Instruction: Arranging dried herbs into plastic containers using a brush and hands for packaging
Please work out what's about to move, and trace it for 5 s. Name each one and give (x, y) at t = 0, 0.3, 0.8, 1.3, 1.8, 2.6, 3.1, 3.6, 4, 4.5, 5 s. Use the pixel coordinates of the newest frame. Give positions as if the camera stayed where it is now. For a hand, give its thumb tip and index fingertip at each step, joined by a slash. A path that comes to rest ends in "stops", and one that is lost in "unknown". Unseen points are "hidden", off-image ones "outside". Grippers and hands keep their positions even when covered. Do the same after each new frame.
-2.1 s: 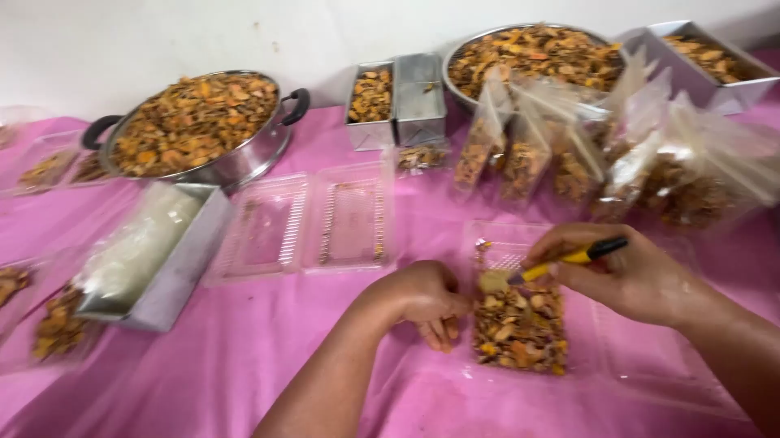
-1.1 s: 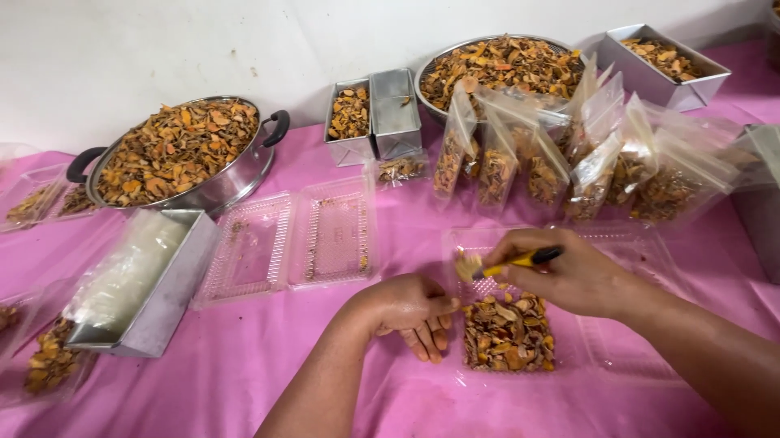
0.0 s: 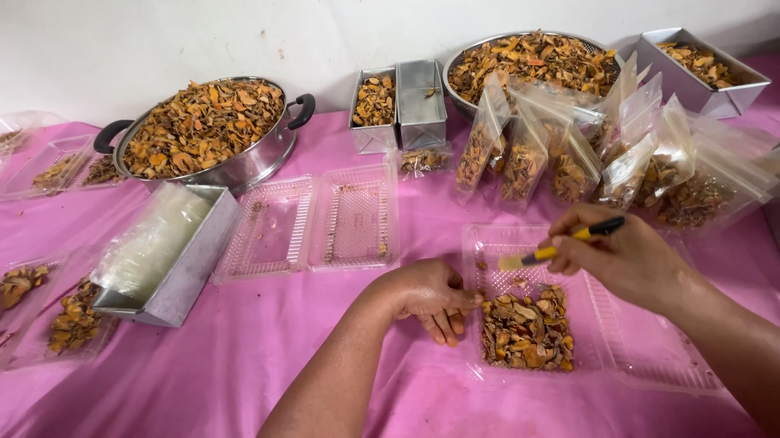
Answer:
yellow paintbrush with black tip: (561, 245) (546, 242) (580, 258) (521, 255) (573, 266) (578, 282) (571, 273) (602, 349) (579, 363) (573, 376) (653, 337)
clear plastic clamshell container with herbs: (590, 307) (590, 307) (590, 307) (590, 307) (590, 307) (590, 307) (589, 313) (571, 310) (571, 309) (562, 316) (562, 316)
small heap of dried herb slices: (526, 331) (527, 335) (525, 337) (526, 342) (527, 339) (526, 343) (523, 346) (512, 352) (512, 344) (523, 366) (523, 366)
left hand: (475, 303)/(472, 320) (481, 307)/(462, 325) (481, 307)/(460, 323) (479, 308)/(463, 320) (479, 302)/(461, 324) (478, 304)/(459, 326) (478, 300)/(468, 310) (468, 300)/(450, 312) (466, 271)/(472, 267) (492, 330)/(493, 333) (512, 378)/(538, 382)
right hand: (555, 245)/(550, 247) (534, 249)/(528, 243) (573, 253)/(569, 258) (517, 269)/(503, 264) (570, 260)/(561, 261) (565, 274)/(563, 289) (558, 266)/(554, 270) (592, 374)/(575, 358) outside/(570, 391) outside/(572, 406) (662, 384)/(646, 361)

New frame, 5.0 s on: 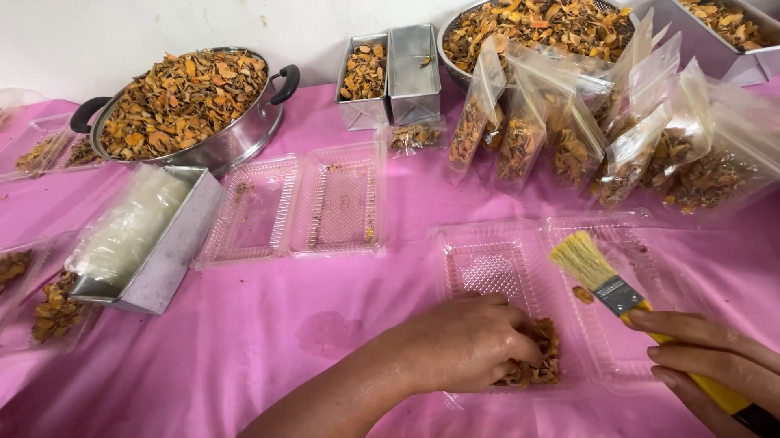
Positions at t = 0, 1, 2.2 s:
yellow paintbrush with black tip: (652, 326) (635, 347) (655, 204)
left hand: (500, 365)/(527, 369) (500, 372)/(522, 344) (486, 264)/(487, 249)
right hand: (658, 376)/(642, 351) (645, 379)/(610, 343) (671, 206)/(667, 200)

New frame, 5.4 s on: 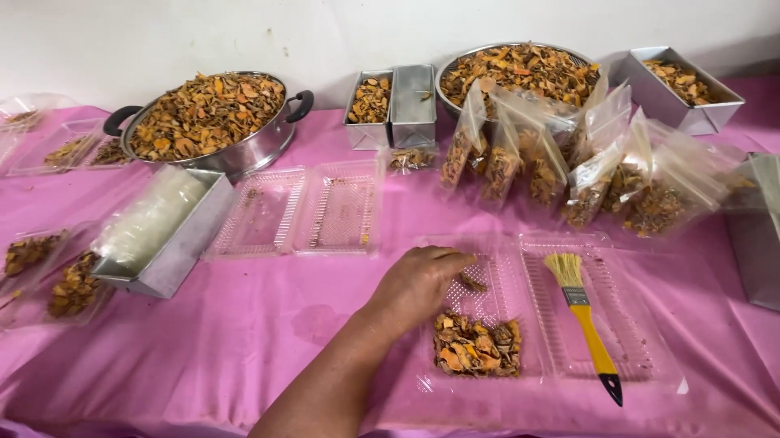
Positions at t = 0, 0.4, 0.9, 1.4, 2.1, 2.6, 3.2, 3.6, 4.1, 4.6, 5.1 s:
yellow paintbrush with black tip: (585, 322) (585, 322) (578, 326) (652, 325) (613, 264) (647, 323) (602, 361) (604, 340) (668, 351) (662, 355) (658, 353)
small round orange herb slice: hidden hidden hidden (493, 309) (495, 293) (496, 281) stops
small yellow-orange herb slice: hidden hidden hidden hidden hidden hidden (488, 303) (478, 288) (469, 286) (461, 285) (461, 285)
left hand: (449, 272)/(476, 260) (456, 302)/(483, 276) (470, 361)/(472, 365) (483, 304)/(486, 307) (456, 260)/(458, 266) (490, 329)/(482, 344) (484, 315)/(496, 296) (476, 289)/(477, 273) (472, 317)/(463, 330) (465, 371)/(468, 378) (469, 367)/(481, 381)

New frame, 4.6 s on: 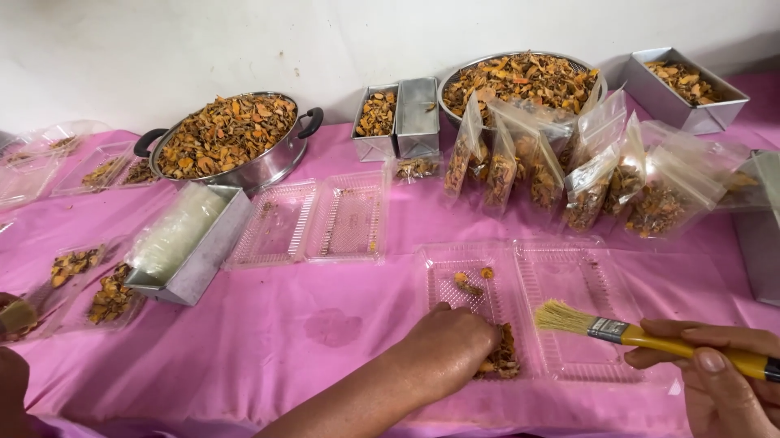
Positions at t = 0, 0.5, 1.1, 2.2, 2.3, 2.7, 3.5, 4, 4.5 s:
yellow paintbrush with black tip: (652, 341) (649, 339) (641, 347) (618, 344) (637, 326) (642, 342) (636, 358) (591, 350) (596, 343)
large flat orange herb slice: hidden hidden (476, 349) (481, 328) (484, 326) (471, 270) (479, 276) stops
left hand: (466, 361)/(468, 366) (468, 356)/(480, 369) (478, 349)/(499, 331) (476, 329)/(485, 302) (476, 324)/(482, 295) (461, 270)/(466, 258) (432, 349)/(443, 354) (476, 323)/(482, 320) (467, 321)/(468, 316)
right hand: (706, 351)/(685, 332) (698, 349)/(677, 329) (689, 359)/(670, 338) (635, 356)/(616, 341) (655, 341)/(641, 326) (684, 349)/(659, 336) (684, 368)/(662, 350) (620, 363)/(603, 346) (610, 347)/(596, 333)

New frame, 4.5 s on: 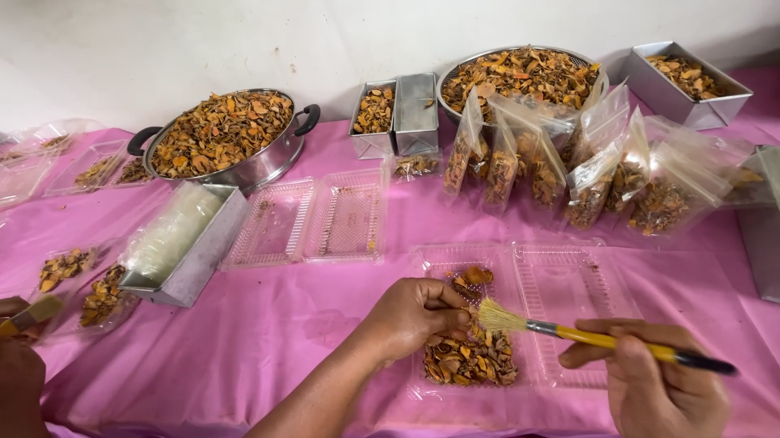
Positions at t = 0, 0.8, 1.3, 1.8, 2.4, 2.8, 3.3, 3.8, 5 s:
yellow paintbrush with black tip: (600, 341) (643, 332) (642, 340) (603, 356) (655, 345) (648, 347) (650, 358) (578, 360) (568, 325)
small brown herb slice: (472, 315) (462, 284) (456, 266) (456, 266) hidden hidden hidden hidden hidden
small bright orange herb slice: hidden hidden hidden (482, 310) (468, 283) (460, 266) (460, 266) (460, 266) hidden
thin brown herb slice: hidden hidden hidden hidden hidden hidden hidden (467, 324) (458, 305)
left hand: (469, 319)/(469, 314) (454, 287)/(455, 294) (459, 339)/(470, 358) (478, 316)/(483, 309) (440, 283)/(461, 293) (492, 350)/(494, 359) (495, 335)/(502, 342) (471, 330)/(479, 327) (455, 313)/(460, 298)
right hand: (615, 344)/(600, 331) (681, 333)/(666, 322) (685, 338)/(663, 329) (618, 354)/(583, 347) (686, 338)/(650, 321) (688, 339)/(656, 325) (697, 360)/(667, 352) (605, 364)/(585, 352) (614, 322)/(594, 325)

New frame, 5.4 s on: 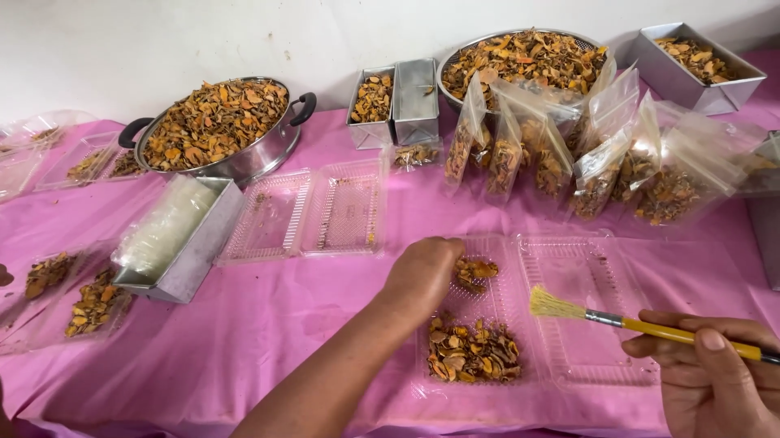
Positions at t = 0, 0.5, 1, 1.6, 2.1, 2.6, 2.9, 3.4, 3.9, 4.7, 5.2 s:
yellow paintbrush with black tip: (652, 328) (656, 340) (663, 343) (655, 342) (650, 341) (588, 356) (586, 354) (669, 359) (653, 359) (606, 354) (590, 347)
small yellow-orange herb slice: hidden hidden hidden hidden hidden (483, 304) (474, 304) (455, 284) (437, 265) stops
left hand: (440, 271)/(463, 264) (433, 335)/(439, 349) (437, 351)/(451, 358) (442, 359)/(450, 357) (445, 353)/(451, 354) (477, 310)/(484, 303) (466, 313)/(473, 302) (450, 300)/(470, 295) (463, 354)/(475, 369) (474, 321)/(480, 308) (474, 314)/(479, 301)
right hand: (707, 336)/(686, 327) (708, 343)/(685, 338) (715, 353)/(698, 343) (711, 350)/(694, 344) (710, 350)/(692, 340) (616, 362)/(592, 349) (608, 364)/(592, 349) (714, 360)/(684, 342) (700, 366)/(683, 361) (647, 355)/(629, 345) (625, 354)/(608, 339)

